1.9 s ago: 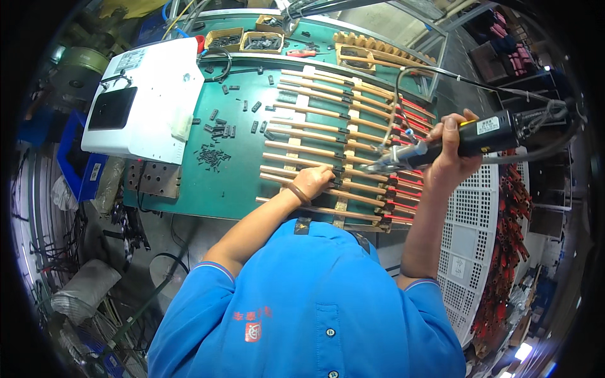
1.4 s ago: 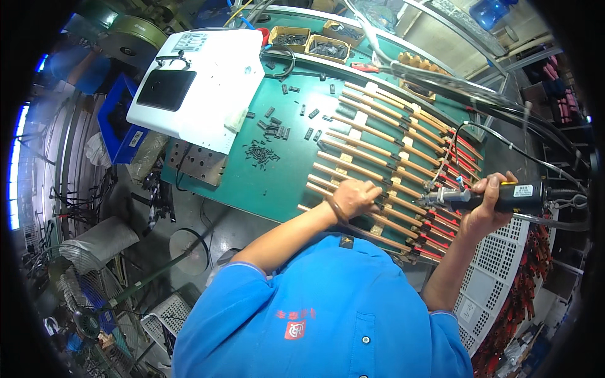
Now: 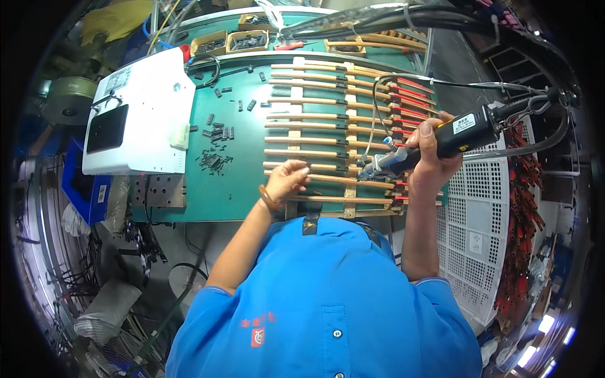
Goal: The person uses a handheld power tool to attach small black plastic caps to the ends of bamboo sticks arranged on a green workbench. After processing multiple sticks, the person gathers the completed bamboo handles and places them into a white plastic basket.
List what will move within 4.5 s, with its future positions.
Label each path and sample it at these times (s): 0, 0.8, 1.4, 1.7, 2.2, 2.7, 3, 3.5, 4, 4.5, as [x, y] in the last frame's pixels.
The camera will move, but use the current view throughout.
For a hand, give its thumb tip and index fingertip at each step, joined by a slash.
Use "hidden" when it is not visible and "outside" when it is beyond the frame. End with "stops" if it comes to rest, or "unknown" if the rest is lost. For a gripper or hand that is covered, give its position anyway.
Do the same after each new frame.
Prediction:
black electric screwdriver: [441, 142] [413, 157] [408, 158] [404, 159] [393, 160] [438, 145] [438, 151] [436, 153] [443, 166] [439, 178]
small black plastic cap: [307, 170] [339, 180] [340, 181] [341, 181] [341, 181] [342, 183] stops
left hand: [306, 170]/[306, 163] [336, 186]/[336, 179] [337, 186]/[337, 181] [338, 185]/[337, 181] [338, 184]/[333, 180] [339, 188]/[336, 181] [311, 173]/[309, 165] [214, 160]/[212, 156] [332, 191]/[329, 187] [215, 182]/[215, 182]
right hand: [422, 126]/[440, 111] [393, 142]/[411, 129] [386, 144]/[410, 130] [384, 145]/[406, 131] [369, 149]/[390, 135] [424, 125]/[442, 113] [430, 132]/[445, 119] [425, 135]/[443, 120] [425, 149]/[445, 135] [429, 162]/[447, 147]

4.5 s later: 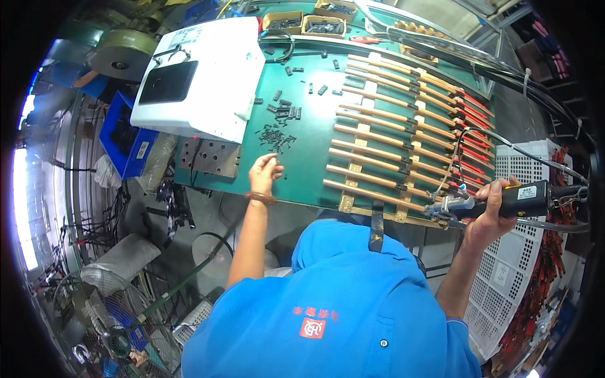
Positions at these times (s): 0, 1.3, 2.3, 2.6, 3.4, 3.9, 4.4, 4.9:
black electric screwdriver: [499, 201] [493, 187] [492, 184] [489, 184] [487, 191] [483, 197] [492, 188] [501, 192]
left hand: [274, 157]/[274, 157] [399, 205]/[401, 208] [384, 194]/[386, 199] [383, 195]/[387, 198] [386, 199]/[392, 205] [384, 199]/[391, 205] [380, 218]/[387, 204] [375, 212]/[380, 197]
right hand: [495, 185]/[510, 174] [478, 176]/[492, 158] [480, 170]/[494, 154] [475, 172]/[490, 154] [473, 177]/[491, 158] [468, 184]/[486, 163] [479, 176]/[496, 156] [489, 179]/[504, 163]

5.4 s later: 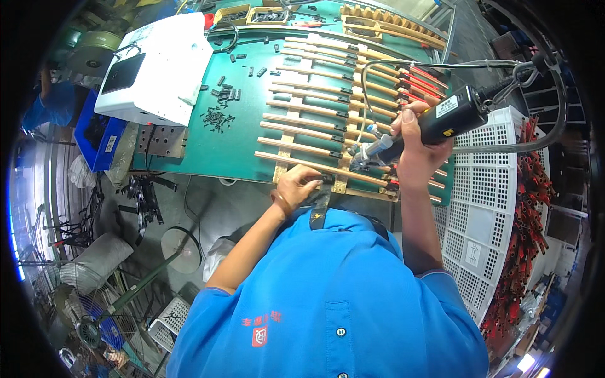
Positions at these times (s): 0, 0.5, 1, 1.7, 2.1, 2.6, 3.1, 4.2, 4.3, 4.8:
black electric screwdriver: [425, 128] [408, 135] [400, 135] [390, 138] [382, 141] [381, 143] [373, 141] [396, 133] [394, 137] [393, 148]
small black plastic cap: [326, 179] [332, 172] [333, 171] [333, 171] hidden hidden hidden [332, 167] stops
left hand: [319, 182]/[318, 175] [326, 175]/[329, 169] stops
right hand: [406, 113]/[425, 95] [384, 124]/[408, 105] [375, 122]/[400, 105] [367, 126]/[389, 110] [358, 131]/[365, 129] [355, 133]/[363, 132] [347, 136]/[356, 130] [375, 121]/[399, 100] [369, 126]/[391, 108] [370, 133]/[395, 119]

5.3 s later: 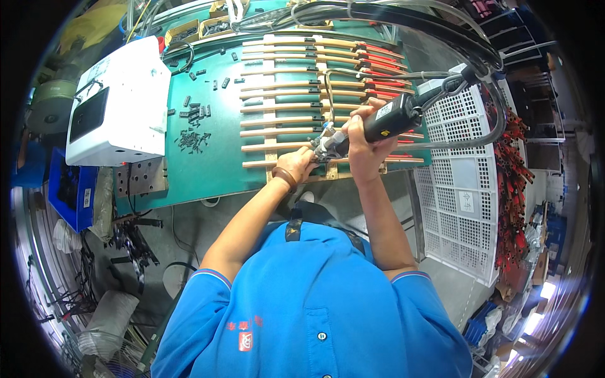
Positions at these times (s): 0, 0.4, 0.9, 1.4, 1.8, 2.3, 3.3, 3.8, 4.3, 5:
black electric screwdriver: [375, 127] [370, 133] [368, 133] [361, 126] [371, 123] [364, 132] [372, 112] [368, 118] [372, 120] [371, 121]
left hand: [315, 165]/[312, 158] [306, 166]/[303, 160] [309, 164]/[304, 159] [307, 165]/[301, 160] [308, 163]/[302, 159] [306, 165]/[300, 161] [314, 165]/[311, 157] stops
right hand: [353, 119]/[373, 100] [345, 125]/[361, 110] [344, 125]/[356, 114] [340, 121]/[356, 105] [349, 116]/[361, 107] [339, 126]/[356, 112] [347, 104]/[362, 102] [342, 116]/[353, 101] [347, 112]/[359, 101] [345, 115]/[360, 105]

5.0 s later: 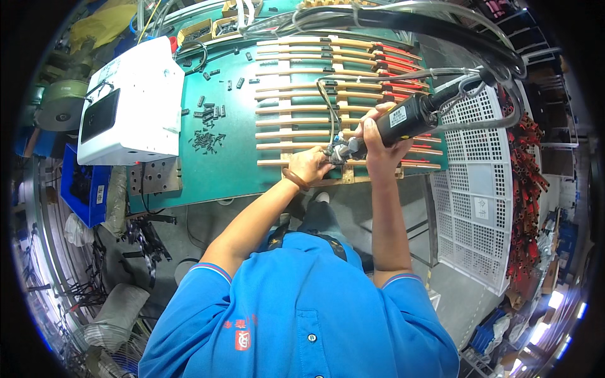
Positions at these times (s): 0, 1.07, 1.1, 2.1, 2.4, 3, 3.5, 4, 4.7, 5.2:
black electric screwdriver: [389, 128] [412, 125] [413, 125] [418, 118] [416, 106] [389, 54] outside outside outside outside
left hand: [335, 167]/[328, 159] [332, 164]/[333, 158] [332, 164]/[333, 158] [325, 164]/[327, 159] [306, 142]/[304, 139] [222, 152]/[214, 146] [299, 63]/[301, 54] [317, 56]/[315, 49] [316, 56]/[313, 51] [322, 54]/[312, 53]
right hand: [363, 120]/[378, 110] [427, 122]/[414, 94] [428, 121]/[414, 94] [397, 118]/[411, 105] [390, 99]/[405, 95] [373, 42]/[383, 29] outside outside outside outside

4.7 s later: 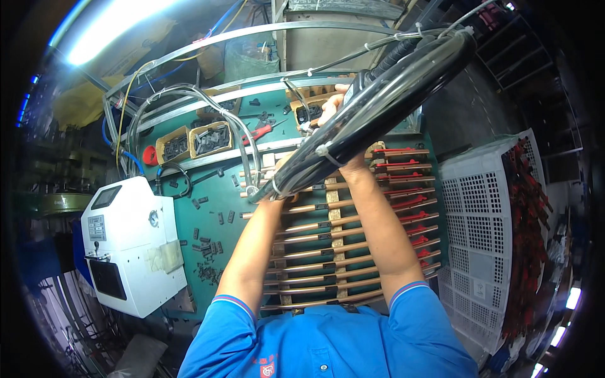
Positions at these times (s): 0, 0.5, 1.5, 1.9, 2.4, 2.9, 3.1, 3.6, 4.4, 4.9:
black electric screwdriver: [352, 97] [348, 105] [383, 125] [385, 116] [379, 123] [364, 124] [365, 123] [359, 130] [361, 109] [355, 109]
left hand: [308, 167]/[305, 159] [315, 168]/[303, 166] [221, 211]/[219, 205] [205, 211]/[205, 211] [306, 178]/[308, 178] [306, 178]/[310, 177] [300, 175]/[308, 175] [298, 174]/[308, 177] [314, 165]/[306, 159] [314, 165]/[309, 159]
right hand: [324, 110]/[335, 98] [323, 113]/[332, 106] [360, 119]/[367, 99] [360, 130]/[370, 112] [352, 130]/[366, 106] [339, 133]/[351, 109] [334, 137]/[348, 111] [327, 134]/[345, 111] [334, 110]/[346, 102] [329, 112]/[342, 102]

